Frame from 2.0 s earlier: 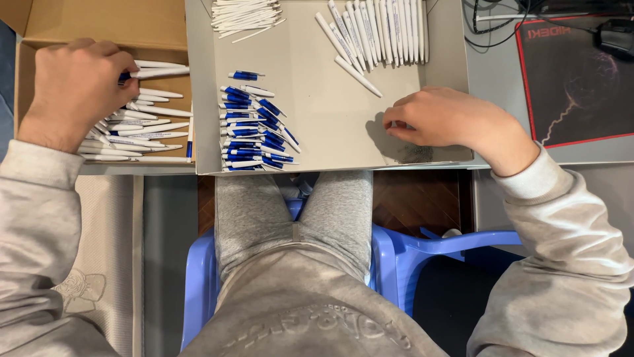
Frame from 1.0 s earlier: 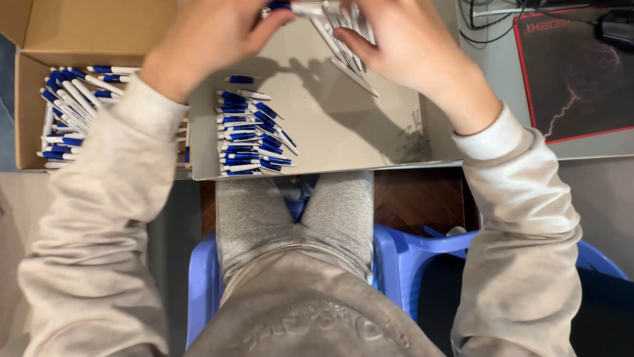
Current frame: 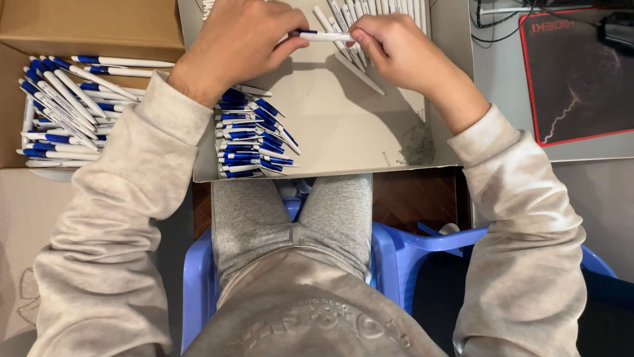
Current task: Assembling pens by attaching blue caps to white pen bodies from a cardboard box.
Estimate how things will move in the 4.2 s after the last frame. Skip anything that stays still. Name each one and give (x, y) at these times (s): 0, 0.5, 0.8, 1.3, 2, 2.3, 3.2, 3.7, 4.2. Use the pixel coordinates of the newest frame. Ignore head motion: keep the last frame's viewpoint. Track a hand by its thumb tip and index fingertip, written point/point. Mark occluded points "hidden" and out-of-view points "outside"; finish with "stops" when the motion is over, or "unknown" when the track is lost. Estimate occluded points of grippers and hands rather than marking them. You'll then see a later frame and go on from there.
left hand: (306, 40)/(290, 34) (306, 55)/(302, 35) (303, 48)/(293, 42) (301, 48)/(281, 52) (305, 57)/(300, 37) (305, 50)/(298, 41) (297, 45)/(295, 46) stops
right hand: (356, 34)/(356, 46) (353, 40)/(351, 49) (354, 38)/(355, 55) (359, 37)/(357, 52) (355, 39)/(354, 54) (354, 39)/(354, 53) (346, 48)/(348, 45) stops

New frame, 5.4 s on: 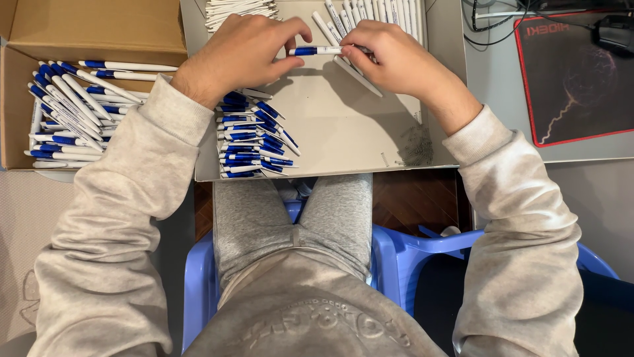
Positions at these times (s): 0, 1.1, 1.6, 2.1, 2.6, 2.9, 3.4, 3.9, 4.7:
white pen with blue cap: (327, 51) (327, 51) (335, 49) (344, 44) (357, 31) (355, 32) (352, 39) (342, 46) (342, 40)
blue pen cap: hidden hidden hidden (309, 42) (308, 21) (289, 58) (238, 96) hidden hidden
left hand: (299, 58)/(303, 38) (301, 61)/(302, 45) (298, 48)/(297, 51) (293, 32)/(293, 42) (298, 27)/(305, 16) (284, 57)/(290, 47) (228, 96)/(229, 95) (277, 75)/(275, 64) (297, 76)/(297, 83)
right hand: (344, 51)/(343, 53) (344, 49)/(341, 50) (348, 54)/(348, 46) (352, 51)/(353, 43) (360, 38)/(362, 32) (356, 38)/(359, 34) (352, 44)/(355, 40) (346, 50)/(342, 44) (355, 36)/(350, 29)

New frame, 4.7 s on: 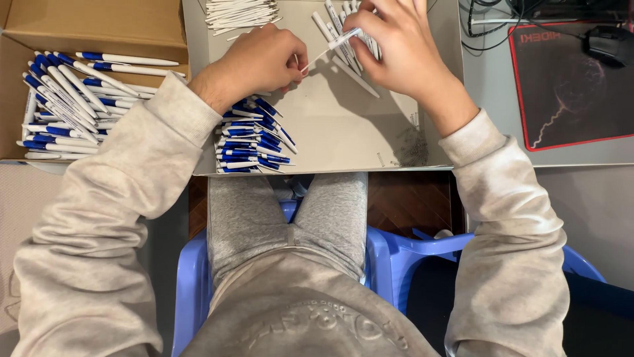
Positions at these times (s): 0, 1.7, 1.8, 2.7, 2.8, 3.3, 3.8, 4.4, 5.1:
white pen with blue cap: (344, 39) (352, 51) (345, 59) (333, 50) (332, 58) (342, 85) (341, 56) (369, 64) (417, 79)
white pen barrel: (356, 77) (356, 77) (356, 77) (356, 77) (356, 77) (356, 77) (356, 77) (333, 107) (347, 96)
right hand: (357, 35)/(352, 28) (364, 44)/(346, 46) (350, 49)/(339, 51) (347, 52)/(335, 47) (357, 54)/(335, 49) (336, 94)/(339, 96) (340, 57)/(340, 52) (367, 46)/(366, 24) (413, 44)/(402, 24)

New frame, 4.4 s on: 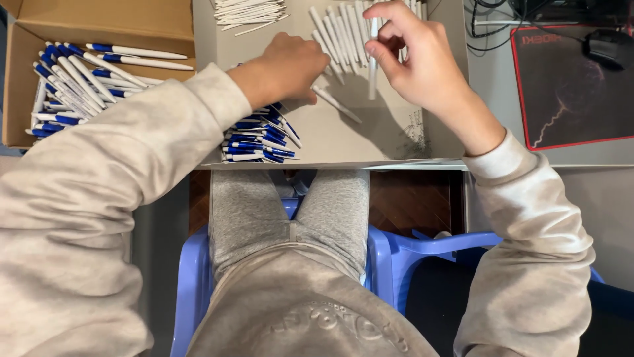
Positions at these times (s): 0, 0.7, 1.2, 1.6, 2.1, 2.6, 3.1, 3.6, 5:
white pen with blue cap: (373, 60) (420, 76) (432, 58) (426, 47) (434, 43) (411, 110) (453, 51) hidden hidden
white pen barrel: (337, 104) (354, 93) (368, 77) (373, 78) (377, 81) (384, 87) (389, 97) (386, 102) (361, 66)
left hand: (316, 102)/(312, 73) (336, 89)/(335, 46) (344, 66)/(344, 43) (329, 46)/(342, 40) (328, 45)/(339, 42) (343, 56)/(356, 57) (355, 64)/(355, 70) (353, 64)/(358, 71) (332, 46)/(336, 50)
right hand: (372, 42)/(372, 20) (416, 41)/(406, 22) (434, 42)/(429, 21) (438, 37)/(444, 33) (448, 37)/(442, 37) (414, 100)/(416, 102) (466, 42)/(461, 46) unknown

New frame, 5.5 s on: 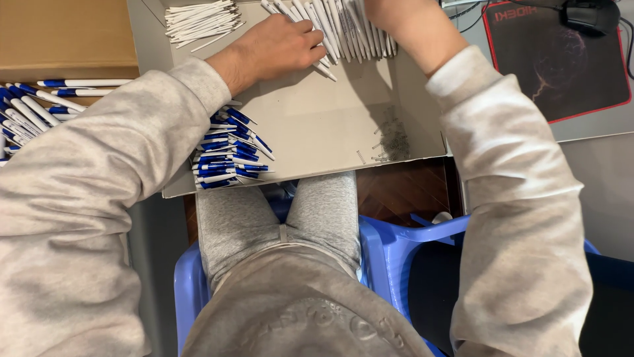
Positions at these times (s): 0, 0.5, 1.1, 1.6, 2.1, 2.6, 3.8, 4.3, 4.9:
white pen barrel: (325, 70) (320, 77) (306, 66) (306, 66) (327, 60) (330, 61) (317, 71) (306, 72) (306, 72)
left hand: (297, 45)/(302, 51) (300, 46)/(300, 54) (308, 15)/(322, 24) (289, 58)/(295, 48) (292, 43)/(305, 46) (300, 33)/(315, 39) (294, 67)/(293, 45) (263, 51)/(267, 29) (61, 21)/(29, 15)

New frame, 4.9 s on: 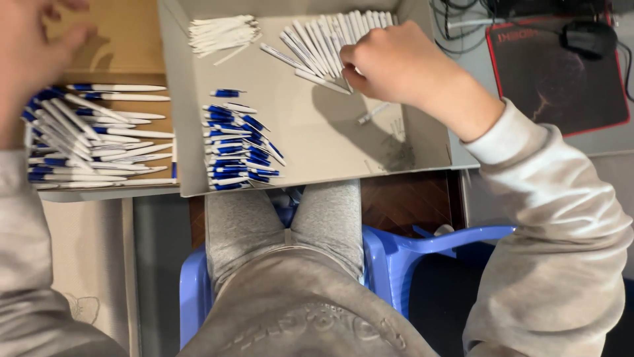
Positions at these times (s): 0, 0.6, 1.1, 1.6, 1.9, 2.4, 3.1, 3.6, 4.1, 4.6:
white pen with blue cap: hidden (101, 102) (105, 106) (113, 111) (103, 85) (279, 22) (296, 70) (298, 65) (299, 65) (303, 58)
left hand: (94, 25)/(65, 18) (62, 96)/(58, 86) (84, 114)/(88, 104) (89, 109)/(102, 100) (89, 91)/(88, 82) (247, 34)/(257, 13) (277, 75)/(280, 65) (263, 72)/(267, 65) (266, 71)/(255, 80) (271, 72)/(274, 54)
right hand: (353, 67)/(367, 70) (309, 66)/(296, 60) (317, 69)/(311, 65) (335, 53)/(333, 44) (369, 39)/(364, 34) (339, 30)/(346, 31) (321, 69)/(323, 72) (320, 67)/(321, 64) (325, 63)/(326, 74) (326, 63)/(328, 59)

